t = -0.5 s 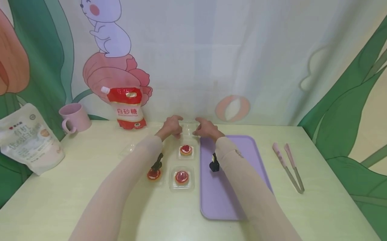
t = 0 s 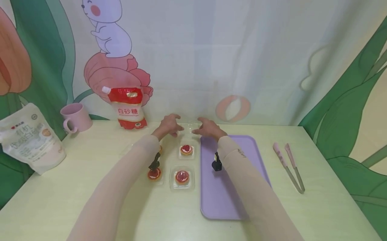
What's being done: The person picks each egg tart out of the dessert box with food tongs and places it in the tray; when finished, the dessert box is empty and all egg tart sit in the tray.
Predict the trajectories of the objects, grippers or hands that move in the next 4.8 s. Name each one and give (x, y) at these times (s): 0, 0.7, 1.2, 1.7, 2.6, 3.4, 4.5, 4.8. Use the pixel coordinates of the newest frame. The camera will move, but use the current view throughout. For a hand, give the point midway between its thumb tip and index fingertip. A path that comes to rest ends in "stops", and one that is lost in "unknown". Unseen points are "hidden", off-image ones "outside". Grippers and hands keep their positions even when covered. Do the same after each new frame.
clear plastic dome lid: (182, 177) (182, 177) (182, 177) (182, 177) (183, 175) (184, 175) (190, 166) (202, 159)
left hand: (182, 123) (176, 120) (176, 159) (181, 173) (181, 170) stops
right hand: (196, 124) (198, 120) (190, 145) (185, 170) (183, 173) (185, 171) (190, 162) (198, 158)

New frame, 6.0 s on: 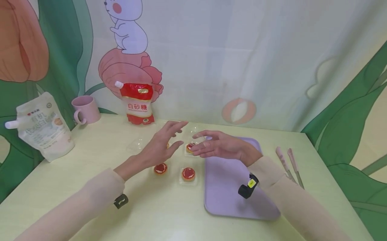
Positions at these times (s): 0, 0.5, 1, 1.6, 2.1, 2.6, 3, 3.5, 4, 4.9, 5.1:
clear plastic dome lid: (198, 144) (192, 142) (184, 139) (164, 132) (142, 143) (127, 161) (127, 163) (130, 161) stops
left hand: (186, 132) (188, 131) (181, 129) (163, 128) (142, 137) (127, 153) (127, 156) (130, 155) (130, 155) (125, 153) (123, 152)
right hand: (196, 140) (194, 135) (191, 129) (172, 132) (152, 141) (136, 157) (135, 159) (138, 158) (138, 158) (149, 145) (165, 138)

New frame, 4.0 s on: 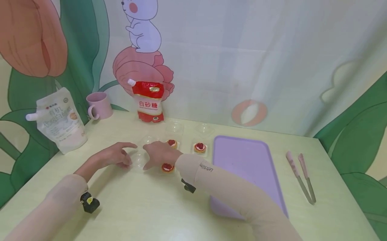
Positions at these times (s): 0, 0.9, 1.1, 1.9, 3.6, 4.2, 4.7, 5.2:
left hand: (139, 152) (135, 149) (133, 149) (166, 136) (174, 141) stops
right hand: (147, 155) (158, 143) (174, 137) (257, 132) unknown

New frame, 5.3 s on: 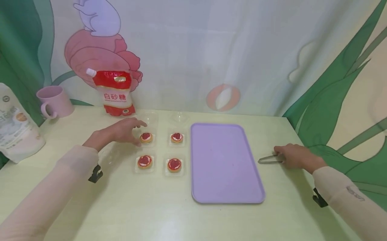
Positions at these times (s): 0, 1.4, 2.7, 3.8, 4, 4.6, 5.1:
pink-tipped metal food tongs: (279, 157) (270, 126) (168, 118) (160, 122) (160, 123) (170, 118) (202, 114)
red-topped egg tart: (146, 137) (146, 137) (146, 137) (148, 137) (148, 137) (153, 130) (183, 125)
right hand: (274, 157) (260, 122) (162, 120) (157, 126) (156, 126) (165, 119) (194, 116)

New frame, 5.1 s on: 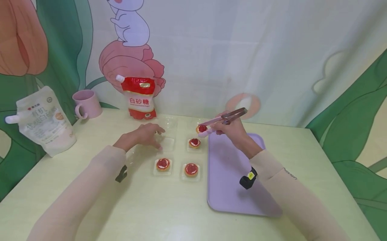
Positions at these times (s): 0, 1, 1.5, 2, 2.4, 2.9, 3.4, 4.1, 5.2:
pink-tipped metal food tongs: (222, 120) (240, 131) (242, 128) (247, 127) (246, 126) (234, 127) (208, 134) (181, 145) (178, 148)
red-topped egg tart: (202, 130) (223, 141) stops
left hand: (166, 138) (167, 139) (167, 138) (167, 139) (168, 138) (162, 138) (164, 158) stops
right hand: (212, 122) (230, 132) (232, 130) (236, 127) (234, 127) (222, 127) (199, 135) (176, 145) (174, 150)

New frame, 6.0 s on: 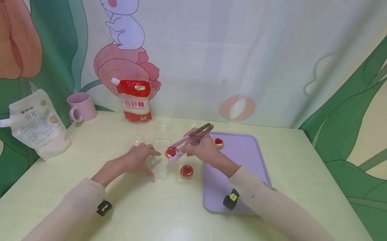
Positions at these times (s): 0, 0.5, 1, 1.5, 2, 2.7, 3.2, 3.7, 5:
pink-tipped metal food tongs: (190, 139) (235, 130) (253, 132) (254, 133) (258, 130) (238, 123) (217, 127) (207, 131) (215, 130)
red-topped egg tart: (172, 153) (214, 139) (235, 141) (237, 143) stops
red-topped egg tart: (190, 145) (190, 145) (190, 145) (190, 145) (190, 145) (190, 145) (190, 145) (190, 145) (197, 138)
left hand: (161, 162) (161, 162) (160, 162) (160, 162) (160, 162) (177, 141) (189, 140) stops
right hand: (185, 142) (223, 131) (241, 132) (243, 133) (246, 129) (227, 126) (208, 129) (200, 133) (207, 131)

